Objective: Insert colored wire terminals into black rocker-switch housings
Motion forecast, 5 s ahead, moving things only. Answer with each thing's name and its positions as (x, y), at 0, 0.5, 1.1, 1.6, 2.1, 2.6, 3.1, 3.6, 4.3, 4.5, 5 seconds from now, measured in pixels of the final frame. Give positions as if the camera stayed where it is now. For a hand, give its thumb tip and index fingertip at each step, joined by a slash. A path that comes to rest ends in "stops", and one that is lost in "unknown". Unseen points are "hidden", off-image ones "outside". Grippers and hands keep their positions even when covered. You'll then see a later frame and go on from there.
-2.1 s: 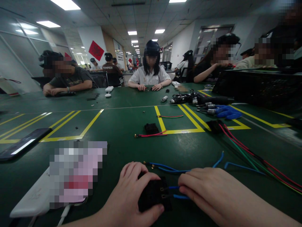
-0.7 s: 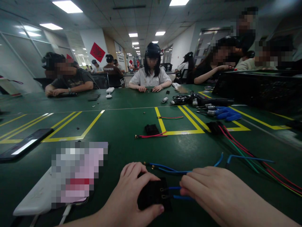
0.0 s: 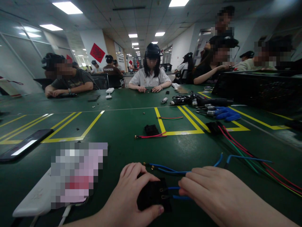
blue wire with metal terminal: (229, 159) (225, 157) (224, 159) (227, 162) (227, 164) (228, 167) (228, 167) (228, 167) (228, 165) (225, 160) (226, 159)

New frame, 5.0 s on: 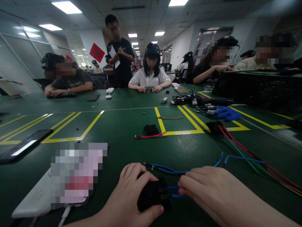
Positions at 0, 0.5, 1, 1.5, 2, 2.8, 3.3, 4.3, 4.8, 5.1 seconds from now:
blue wire with metal terminal: (226, 159) (229, 161) (227, 158) (227, 157) (231, 157) (233, 160) (227, 160) (226, 159) (229, 161) (226, 158)
right hand: (183, 188)/(185, 198) (184, 189)/(183, 197) (178, 190)/(185, 195) (184, 189)/(186, 199) (187, 190)/(191, 199) (189, 186)/(187, 194) (185, 190)/(180, 196) (186, 191)/(182, 198) (188, 190)/(181, 197) (186, 186)/(178, 195)

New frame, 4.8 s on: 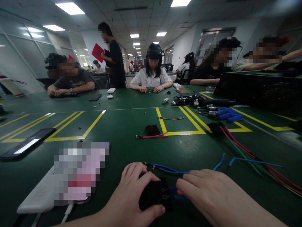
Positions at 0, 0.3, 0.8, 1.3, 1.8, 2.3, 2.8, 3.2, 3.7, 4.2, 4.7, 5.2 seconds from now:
blue wire with metal terminal: (231, 161) (228, 158) (224, 157) (223, 157) stops
right hand: (189, 190)/(182, 197) (187, 186)/(180, 195) (183, 184)/(180, 195) (181, 184)/(181, 196) (182, 186)/(181, 197) (181, 187)/(181, 196) stops

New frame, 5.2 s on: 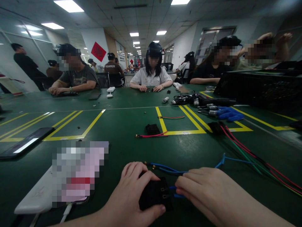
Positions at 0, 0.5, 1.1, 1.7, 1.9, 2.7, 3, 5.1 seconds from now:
blue wire with metal terminal: (223, 159) (224, 158) (226, 157) (224, 155) (219, 158) (221, 169) (216, 162) (191, 174)
left hand: (156, 210)/(159, 186) (156, 208)/(158, 184) (156, 210)/(159, 186) (157, 211)/(159, 187) (158, 212)/(159, 187) (163, 215)/(160, 187) (166, 219)/(160, 187) (161, 213)/(159, 186)
right hand: (180, 188)/(181, 197) (181, 188)/(181, 197) (183, 189)/(182, 197) (183, 185)/(184, 197) (182, 186)/(182, 194) (186, 185)/(183, 194) (182, 168)/(180, 176) unknown

